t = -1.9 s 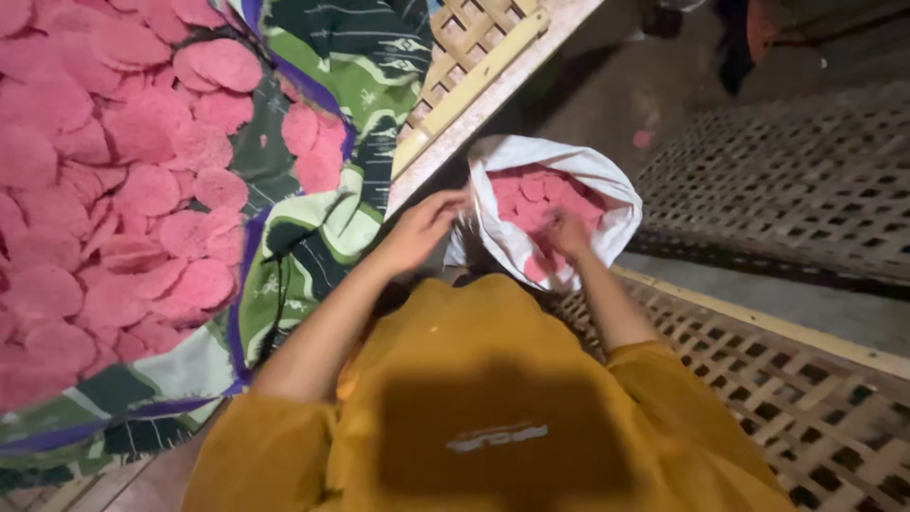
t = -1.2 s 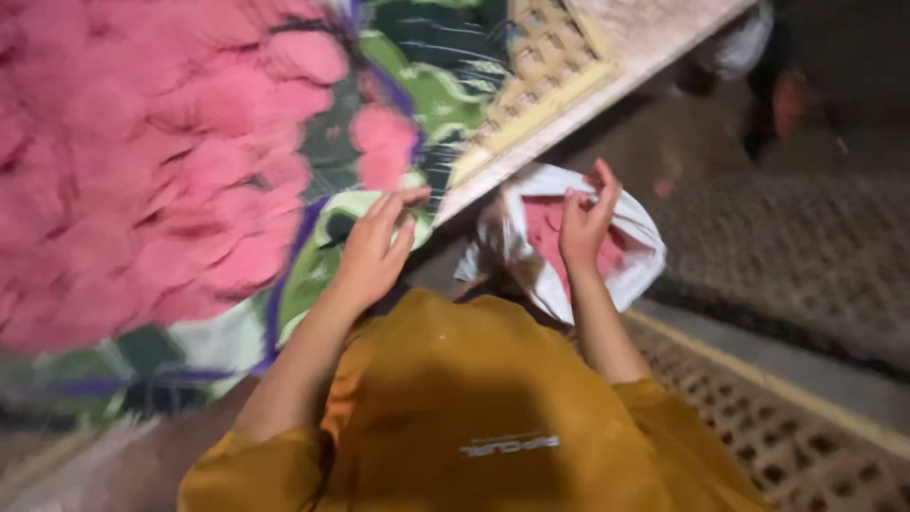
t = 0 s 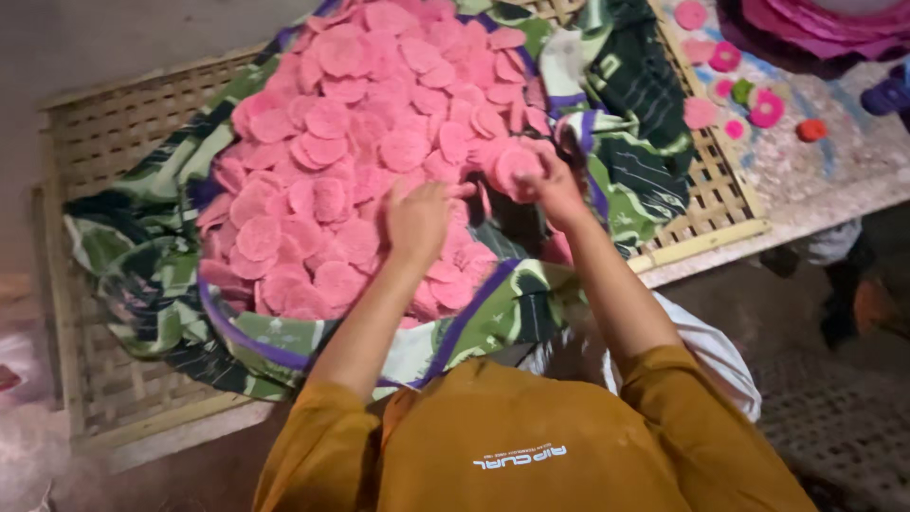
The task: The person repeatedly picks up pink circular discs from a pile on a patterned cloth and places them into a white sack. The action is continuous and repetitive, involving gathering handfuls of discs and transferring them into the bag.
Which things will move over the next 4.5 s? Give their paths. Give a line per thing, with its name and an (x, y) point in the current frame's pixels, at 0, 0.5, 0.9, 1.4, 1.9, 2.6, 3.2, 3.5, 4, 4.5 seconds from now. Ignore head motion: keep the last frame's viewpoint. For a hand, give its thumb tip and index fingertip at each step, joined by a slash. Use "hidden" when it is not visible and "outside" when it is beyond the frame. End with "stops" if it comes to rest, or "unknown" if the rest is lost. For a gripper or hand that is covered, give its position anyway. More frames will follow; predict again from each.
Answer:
green patterned cloth with purple border: (412, 213) (412, 213) (412, 213) (412, 213) (412, 213) (412, 213) (412, 213) (412, 213) (467, 281) (494, 220)
handful of pink discs: (434, 182) (605, 244) (727, 357) hidden hidden hidden hidden hidden hidden hidden
handful of pink discs: (512, 166) (670, 254) (798, 410) hidden hidden hidden hidden hidden hidden hidden
handful of pink discs: hidden hidden hidden hidden (464, 228) (462, 204) (718, 367) hidden hidden hidden
handful of pink discs: hidden hidden hidden hidden (518, 203) (522, 171) (751, 396) hidden hidden hidden
left hand: (448, 202)/(454, 195) (608, 236)/(619, 217) (724, 351)/(725, 336) (743, 362)/(739, 352) (472, 241)/(456, 219) (455, 214)/(449, 199) (728, 359)/(730, 355) (711, 370)/(721, 358) (468, 392)/(465, 360) (424, 282)/(438, 255)
right hand: (519, 180)/(518, 155) (703, 254)/(692, 253) (817, 418)/(813, 396) (802, 379)/(790, 364) (521, 216)/(511, 193) (524, 185)/(523, 159) (763, 384)/(748, 364) (759, 383)/(748, 370) (559, 321)/(548, 311) (662, 193)/(655, 180)

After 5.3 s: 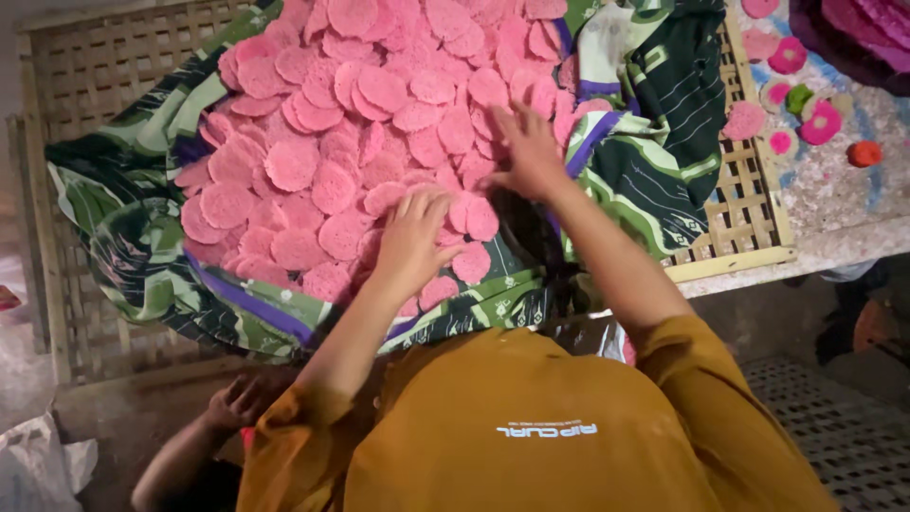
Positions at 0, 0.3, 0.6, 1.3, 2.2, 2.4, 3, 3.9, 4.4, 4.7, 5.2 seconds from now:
white sack: (597, 338) (597, 338) (597, 338) (597, 338) (597, 338) (597, 338) (597, 338) (597, 338) (675, 422) (693, 398) (691, 394)
handful of pink discs: (491, 156) (502, 140) (538, 154) (748, 321) hidden hidden hidden hidden hidden hidden hidden
handful of pink discs: hidden hidden hidden hidden (503, 196) (483, 193) (444, 213) (761, 377) hidden hidden hidden
left hand: (465, 250)/(450, 198) (462, 227)/(471, 206) (458, 207)/(451, 202) (718, 312)/(725, 297) (482, 219)/(482, 182) (469, 199)/(472, 177) (422, 207)/(426, 188) (745, 297)/(755, 281) (711, 290)/(722, 271) (637, 302)/(642, 274) (596, 294)/(600, 265)
right hand: (486, 180)/(496, 110) (495, 176)/(499, 137) (559, 156)/(547, 146) (764, 346)/(753, 326) (539, 229)/(531, 188) (504, 203)/(499, 179) (478, 203)/(481, 183) (768, 383)/(775, 374) (637, 405)/(692, 396) (643, 419)/(675, 407) (660, 433)/(675, 426)

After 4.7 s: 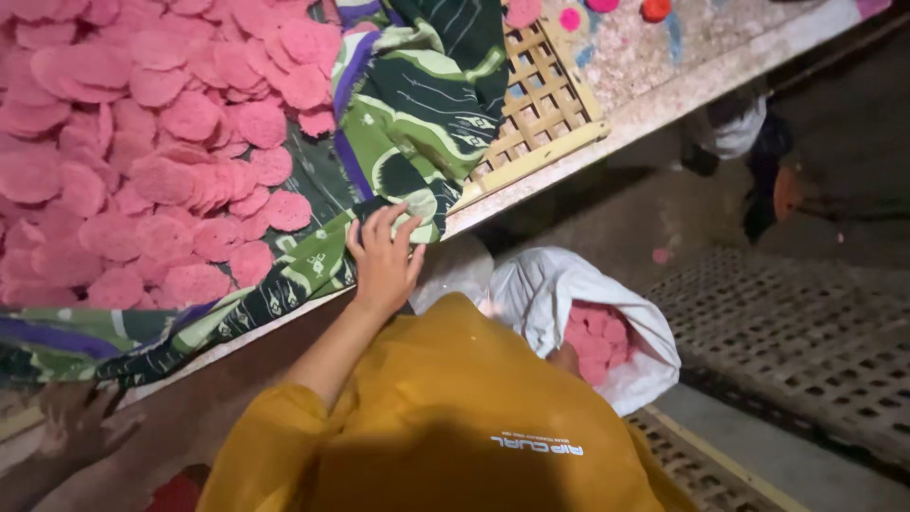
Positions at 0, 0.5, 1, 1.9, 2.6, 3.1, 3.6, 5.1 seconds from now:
white sack: (586, 327) (582, 324) (544, 325) (549, 338) stops
handful of pink discs: hidden hidden hidden (174, 64) (307, 136) (550, 286) hidden hidden
handful of pink discs: hidden hidden hidden (250, 59) (355, 123) (589, 322) hidden hidden
left hand: (421, 245)/(413, 215) (405, 246)/(387, 215) (345, 249)/(314, 223) (173, 81)/(171, 56) (293, 148)/(305, 128) (538, 289)/(537, 283) (502, 367)/(521, 360) (252, 279)/(247, 256)
right hand: (518, 359)/(552, 340) (537, 368)/(554, 359) (496, 328)/(504, 330) (261, 69)/(255, 38) (373, 110)/(364, 88) (617, 328)/(616, 308) (562, 364)/(562, 352) (306, 284)/(297, 269)

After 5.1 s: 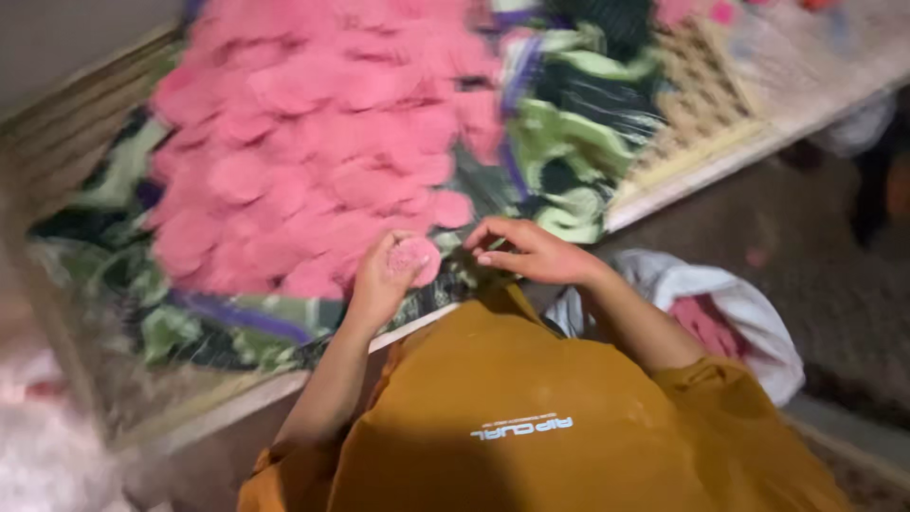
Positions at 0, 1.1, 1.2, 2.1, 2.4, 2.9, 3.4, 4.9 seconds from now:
small stack of pink discs: (412, 260) (260, 190) (255, 189) (330, 191) hidden hidden hidden hidden
handful of pink discs: hidden (410, 159) (408, 165) (426, 177) (496, 231) (688, 361) hidden hidden
handful of pink discs: hidden hidden hidden hidden hidden hidden (413, 197) (604, 245)
left hand: (428, 261)/(421, 240) (279, 205)/(259, 169) (270, 197)/(244, 171) (330, 192)/(319, 166) (467, 233)/(478, 204) (549, 277)/(559, 259) (343, 223)/(313, 175) (552, 213)/(563, 191)
right hand: (482, 263)/(470, 250) (407, 170)/(409, 151) (406, 176)/(409, 149) (429, 169)/(418, 160) (505, 225)/(501, 202) (715, 353)/(700, 341) (429, 208)/(422, 171) (644, 244)/(606, 214)

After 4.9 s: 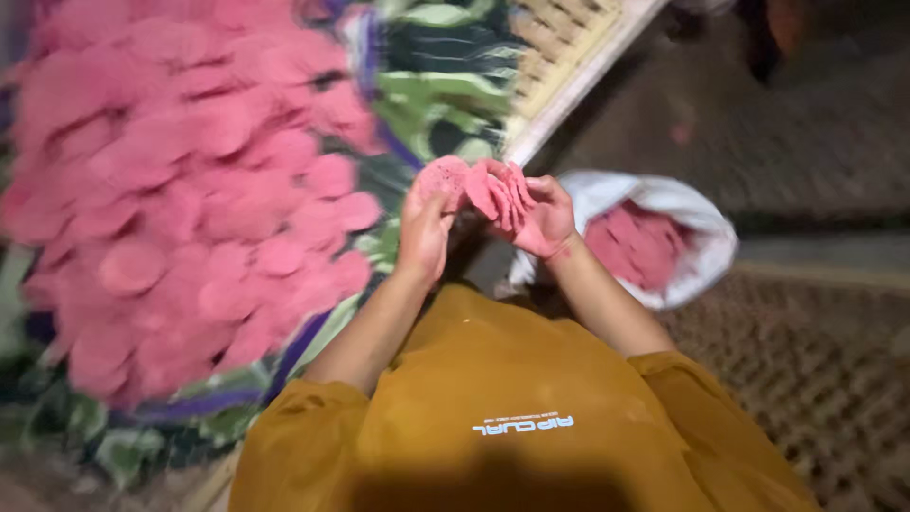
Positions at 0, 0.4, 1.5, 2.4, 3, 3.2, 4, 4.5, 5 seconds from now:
small stack of pink discs: (441, 183) (585, 249) hidden hidden hidden hidden hidden hidden hidden
handful of pink discs: (502, 199) (652, 272) hidden hidden hidden hidden hidden hidden hidden
small stack of pink discs: hidden hidden (256, 246) (561, 208) hidden hidden hidden hidden hidden
handful of pink discs: hidden hidden (301, 187) (611, 218) hidden hidden hidden hidden hidden
handful of pink discs: hidden hidden hidden hidden hidden hidden (277, 215) (316, 196) (589, 208)
small stack of pink discs: hidden hidden hidden hidden hidden hidden (133, 303) (120, 274) (268, 164)
left hand: (444, 191)/(446, 167) (593, 247)/(593, 244) (267, 250)/(247, 229) (555, 213)/(561, 192) (524, 175)/(534, 147) (290, 223)/(245, 199) (175, 294)/(154, 287) (105, 276)/(93, 270) (248, 165)/(250, 150)
right hand: (534, 184)/(492, 171) (662, 258)/(650, 249) (310, 199)/(307, 166) (622, 214)/(612, 203) (604, 165)/(592, 139) (368, 193)/(354, 182) (269, 217)/(260, 192) (339, 187)/(313, 173) (613, 210)/(588, 180)

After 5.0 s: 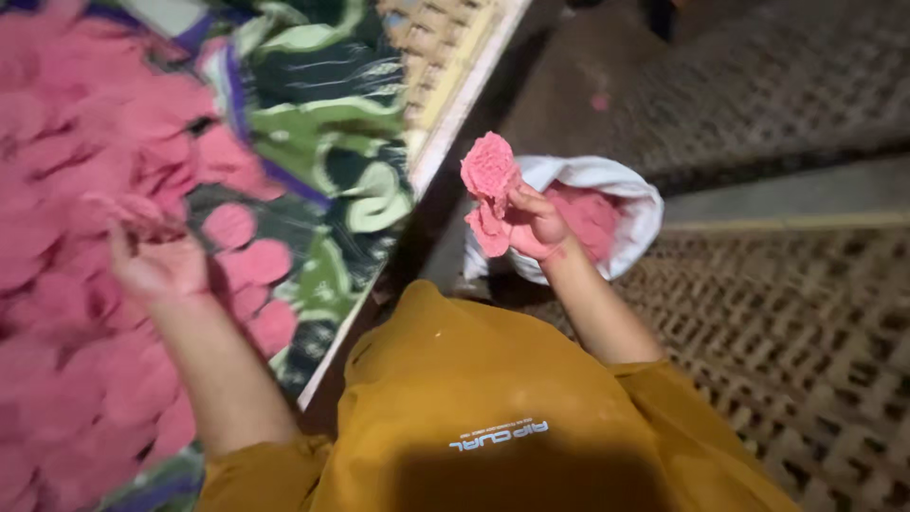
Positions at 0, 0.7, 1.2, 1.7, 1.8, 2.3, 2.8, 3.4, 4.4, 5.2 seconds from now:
small stack of pink discs: (135, 216) (224, 199) (213, 287) (177, 245) (237, 213) (537, 249) hidden hidden hidden hidden
small stack of pink discs: hidden hidden hidden (250, 207) (284, 204) (571, 254) hidden hidden hidden hidden
left hand: (108, 223)/(108, 206) (191, 208)/(186, 192) (208, 292)/(202, 285) (193, 248)/(156, 216) (242, 222)/(223, 186) (534, 239)/(534, 234) (372, 158)/(375, 132) (101, 306)/(35, 291) (343, 175)/(358, 156) (545, 199)/(544, 204)
right hand: (514, 191)/(486, 162) (575, 164)/(577, 157) (252, 277)/(178, 253) (257, 204)/(245, 203) (311, 193)/(284, 183) (578, 244)/(570, 236) (472, 139)/(441, 126) (137, 256)/(72, 253) (445, 173)/(407, 158) (589, 219)/(584, 223)

